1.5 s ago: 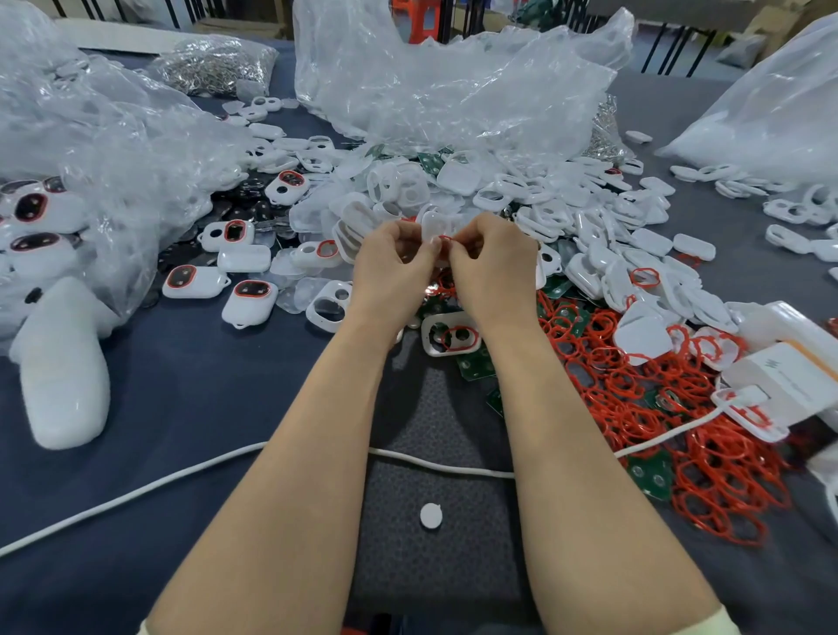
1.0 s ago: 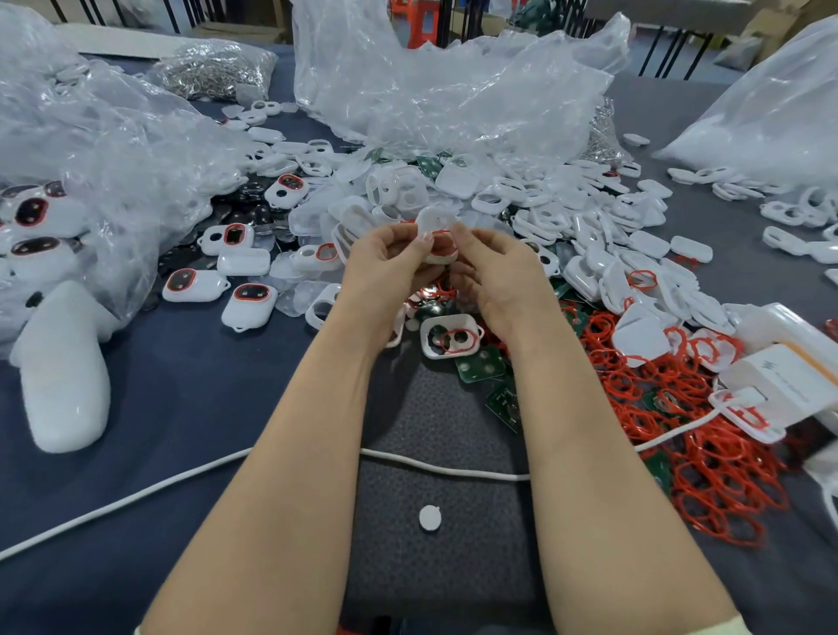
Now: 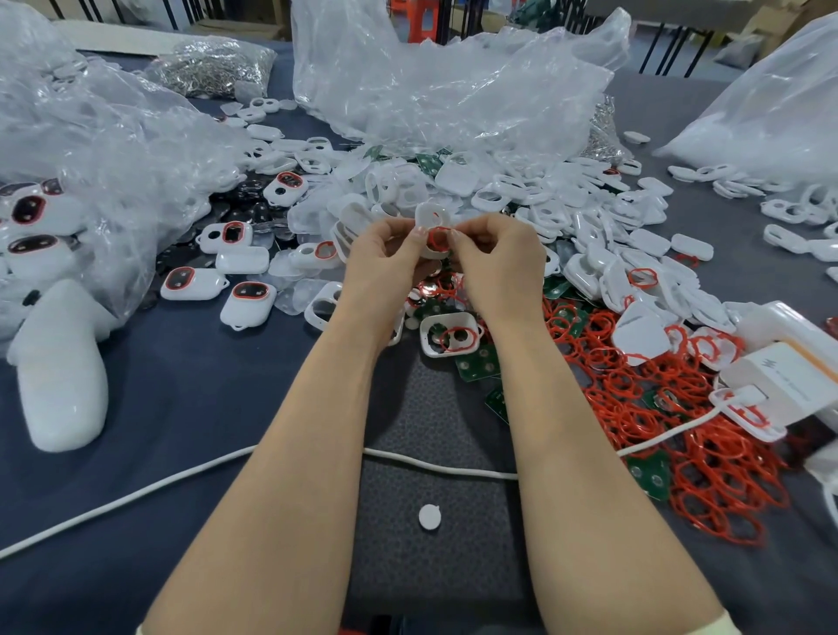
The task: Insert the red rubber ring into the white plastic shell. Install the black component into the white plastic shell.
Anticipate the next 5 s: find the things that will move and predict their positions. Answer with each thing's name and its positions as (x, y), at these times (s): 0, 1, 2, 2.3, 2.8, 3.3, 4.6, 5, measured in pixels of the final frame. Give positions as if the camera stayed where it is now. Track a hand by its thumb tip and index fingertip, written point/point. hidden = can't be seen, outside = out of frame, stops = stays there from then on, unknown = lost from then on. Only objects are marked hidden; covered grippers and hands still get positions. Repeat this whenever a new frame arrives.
white plastic shell: (433, 230) (432, 230) (430, 227) (434, 221) (439, 225) (268, 169) (420, 246) (429, 230)
red rubber ring: (439, 240) (438, 242) (437, 235) (438, 230) (366, 206) (286, 179) (426, 257) (428, 242)
left hand: (421, 228)/(427, 227) (432, 233)/(430, 230) (425, 233)/(425, 230) (425, 227)/(427, 227) (428, 226)/(434, 228) (266, 156)/(268, 166) (407, 219)/(404, 228) (417, 238)/(412, 204)
right hand: (451, 228)/(448, 233) (454, 232)/(452, 240) (446, 228)/(449, 238) (448, 228)/(442, 230) (435, 221)/(445, 237) (356, 170)/(350, 159) (454, 213)/(459, 204) (455, 235)/(460, 220)

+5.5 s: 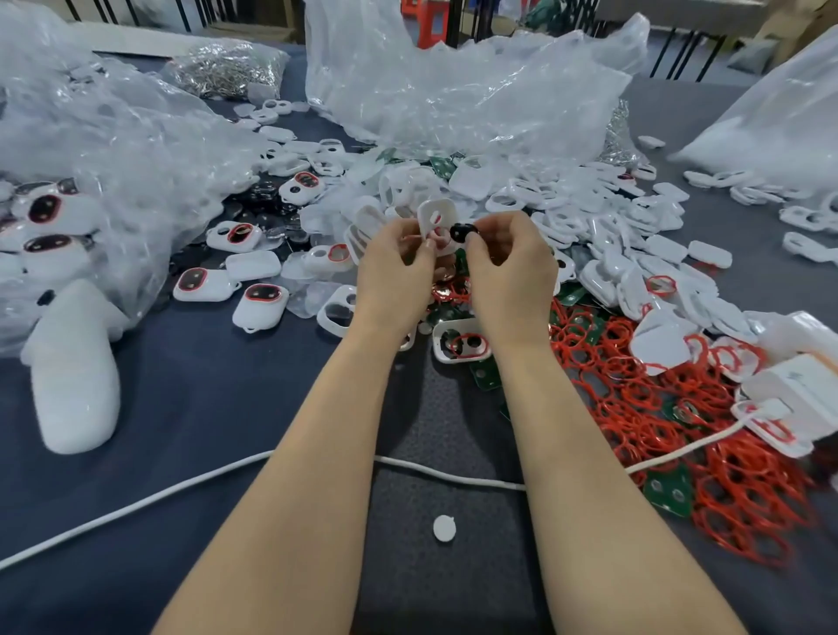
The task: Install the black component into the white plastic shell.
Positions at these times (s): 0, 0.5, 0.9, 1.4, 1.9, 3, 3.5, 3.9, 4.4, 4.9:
white plastic shell: (439, 225) (439, 225) (446, 225) (447, 228) (451, 236) (448, 224) (450, 241) (443, 249) (448, 237) (443, 248)
red rubber ring: (437, 237) (441, 236) hidden hidden hidden (446, 220) (447, 230) (436, 236) (433, 222) (442, 235)
black oval component: (462, 233) (447, 230) (445, 241) hidden hidden (446, 220) (447, 230) (437, 236) (455, 239) (472, 241)
left hand: (428, 243)/(434, 230) (432, 238)/(436, 229) (431, 244)/(439, 227) (446, 234)/(445, 232) (441, 245)/(446, 233) (433, 226)/(439, 224) (437, 224)/(442, 227) (436, 237)/(436, 230) (438, 225)/(445, 217) (433, 217)/(437, 232)
right hand: (473, 231)/(472, 226) (465, 233)/(455, 228) (458, 242)/(453, 232) (456, 236)/(472, 225) (454, 239)/(459, 238) (451, 230)/(446, 242) (462, 230)/(455, 239) (455, 218)/(448, 247) (452, 226)/(453, 218) (478, 244)/(472, 228)

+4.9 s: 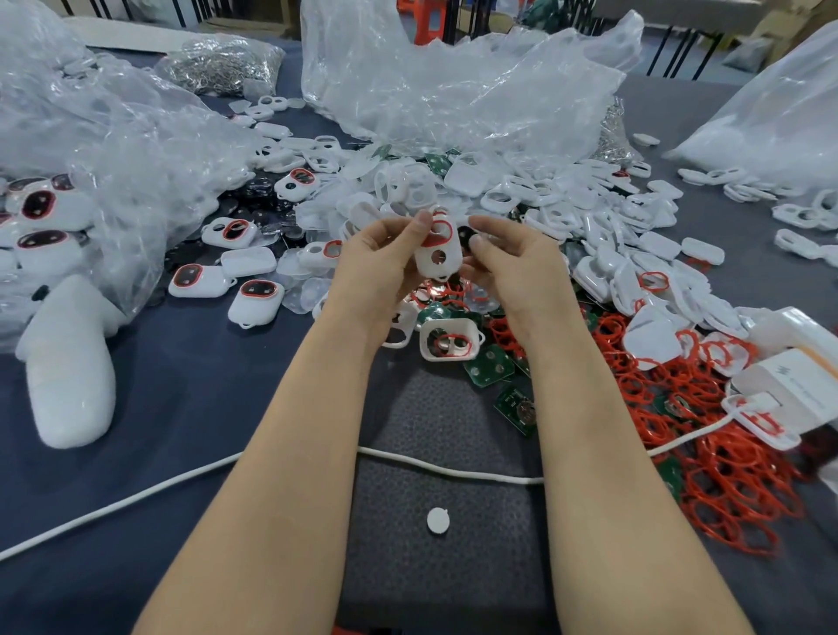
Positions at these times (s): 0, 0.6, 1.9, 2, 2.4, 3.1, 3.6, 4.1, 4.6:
white plastic shell: (437, 245) (444, 254) (417, 236) (397, 223) (361, 216) (396, 224) (404, 223) (422, 229) (426, 231)
black oval component: (466, 238) (444, 241) (420, 245) (401, 235) (371, 225) (400, 236) (390, 227) (410, 225) (415, 224)
left hand: (427, 214)/(431, 229) (439, 224)/(439, 238) (416, 225)/(430, 236) (391, 222)/(399, 224) (367, 217)/(361, 209) (391, 230)/(383, 215) (395, 225)/(385, 210) (411, 234)/(401, 211) (421, 221)/(417, 217)
right hand: (472, 241)/(466, 225) (453, 234)/(453, 226) (445, 243)/(427, 228) (472, 230)/(458, 208) (418, 293)/(415, 277) (465, 254)/(468, 238) (468, 259)/(479, 228) (470, 227)/(467, 218) (455, 231)/(454, 230)

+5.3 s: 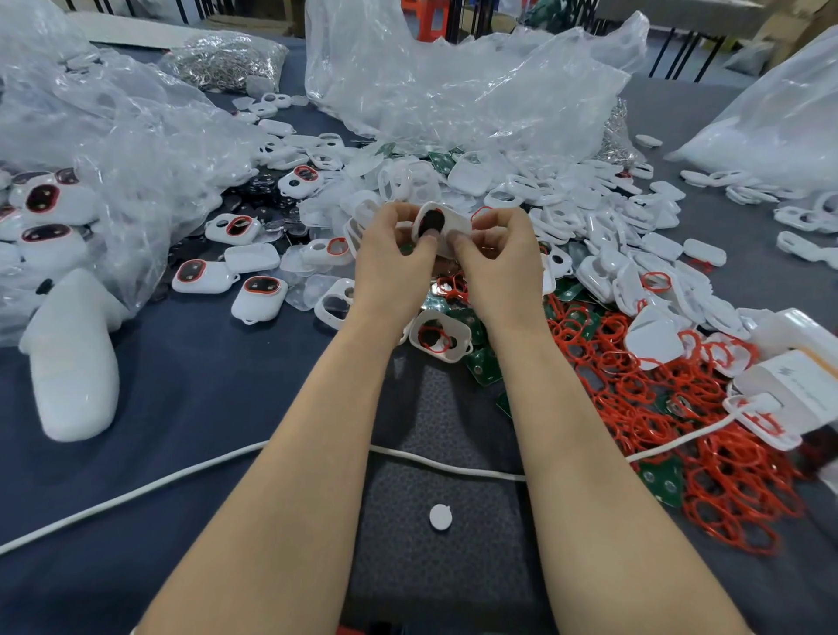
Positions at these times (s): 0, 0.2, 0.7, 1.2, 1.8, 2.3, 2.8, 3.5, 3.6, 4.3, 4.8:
white plastic shell: (441, 230) (442, 227) (440, 228) (328, 192) (249, 175) (304, 175) (416, 211) (429, 229) (427, 228) (431, 229) (448, 239)
black oval component: (431, 223) (433, 222) (435, 221) (323, 186) (239, 170) (296, 168) (412, 203) (421, 223) (421, 221) (427, 221) (445, 230)
translucent plastic insert: hidden hidden hidden hidden hidden hidden (458, 225) (449, 217) (454, 217) (477, 222) (449, 238)
left hand: (434, 229)/(432, 217) (440, 235)/(439, 215) (440, 236)/(436, 214) (341, 204)/(331, 200) (265, 189)/(248, 186) (311, 177)/(302, 181) (415, 213)/(407, 202) (419, 231)/(425, 215) (417, 230)/(424, 216) (413, 230)/(424, 215) (427, 241)/(447, 226)
right hand: (452, 231)/(471, 221) (450, 232)/(456, 228) (445, 233)/(451, 240) (431, 255)/(426, 256) (330, 304)/(318, 273) (352, 288)/(336, 256) (467, 218)/(463, 215) (471, 224)/(469, 206) (477, 226)/(475, 208) (499, 206)/(481, 194) (465, 226)/(458, 221)

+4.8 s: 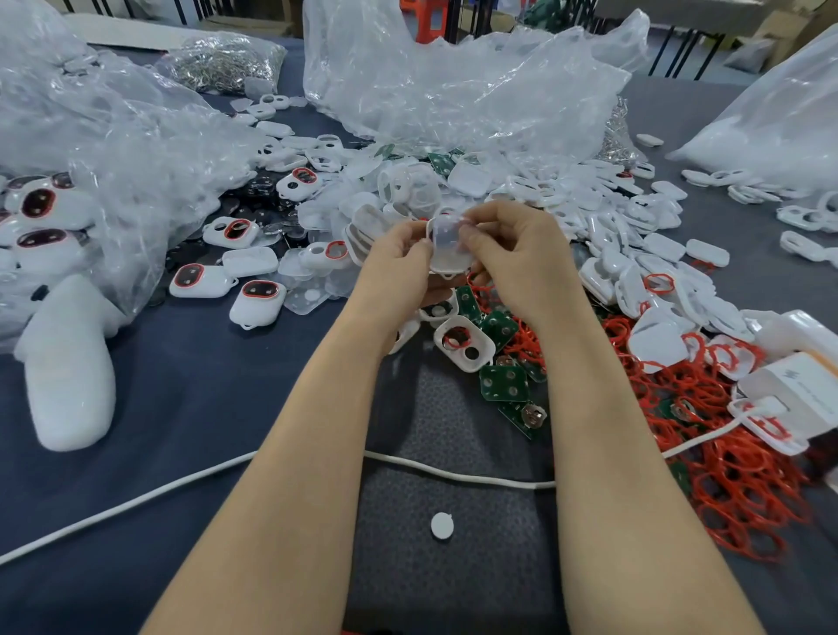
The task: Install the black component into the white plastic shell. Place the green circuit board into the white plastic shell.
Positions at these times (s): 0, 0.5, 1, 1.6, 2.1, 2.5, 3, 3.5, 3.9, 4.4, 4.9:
white plastic shell: (448, 242) (449, 244) (449, 243) (450, 244) (448, 243) (366, 220) (402, 238) (411, 243) (413, 243) (430, 252) (437, 257)
black oval component: (445, 233) (446, 235) (447, 232) (448, 233) (402, 221) (362, 211) (400, 229) (408, 232) (411, 232) (429, 240) (432, 246)
translucent plastic insert: (449, 241) (449, 244) (449, 243) (450, 244) (448, 242) (366, 220) (402, 237) (411, 241) (413, 241) (430, 252) (432, 257)
green circuit board: hidden hidden hidden hidden hidden hidden (471, 257) (457, 221) (463, 218) (458, 217) (449, 251)
left hand: (426, 244)/(446, 229) (427, 239)/(448, 225) (429, 237)/(447, 224) (431, 239)/(444, 228) (447, 231)/(447, 231) (366, 209)/(356, 206) (405, 227)/(407, 215) (414, 235)/(414, 219) (412, 239)/(415, 220) (402, 213)/(439, 230) (402, 206)/(448, 231)
right hand: (465, 229)/(458, 224) (458, 228)/(461, 227) (463, 221)/(465, 222) (461, 219)/(467, 224) (458, 218)/(464, 221) (468, 251)/(457, 248) (478, 246)/(482, 234) (476, 221)/(467, 217) (473, 231)/(475, 208) (474, 215)/(467, 206) (454, 229)/(435, 226)

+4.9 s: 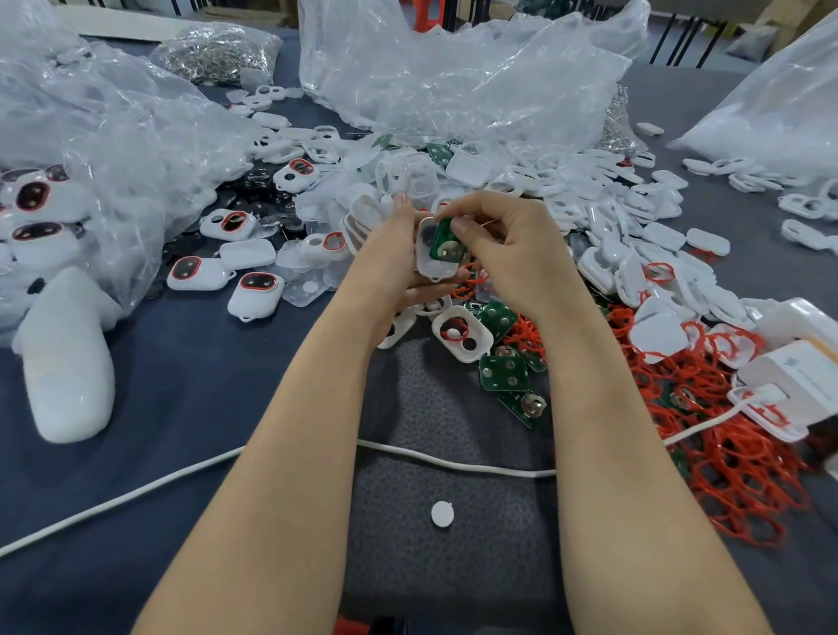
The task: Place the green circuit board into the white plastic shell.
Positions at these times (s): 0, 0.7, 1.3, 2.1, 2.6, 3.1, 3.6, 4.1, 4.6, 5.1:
translucent plastic insert: (431, 247) (437, 245) (429, 246) (473, 213) (490, 208) (486, 212) (476, 212) (479, 214) (481, 213) (449, 224)
green circuit board: (448, 241) (482, 236) (476, 249) (484, 284) stops
left hand: (400, 196)/(447, 221) (426, 229)/(444, 224) (426, 236)/(442, 232) (422, 231)/(443, 233) (436, 263)/(435, 227) (439, 260)/(444, 241) (431, 263)/(436, 236) (426, 244)/(441, 234) (431, 254)/(435, 228) (415, 230)/(436, 228)
right hand: (454, 218)/(434, 215) (492, 201)/(489, 207) (439, 249)/(438, 240) (485, 203)/(486, 202) (512, 204)/(511, 203) (511, 205)/(514, 198) (496, 214)/(496, 194) (499, 210)/(502, 194) (500, 205)/(503, 200) (470, 207)/(466, 200)

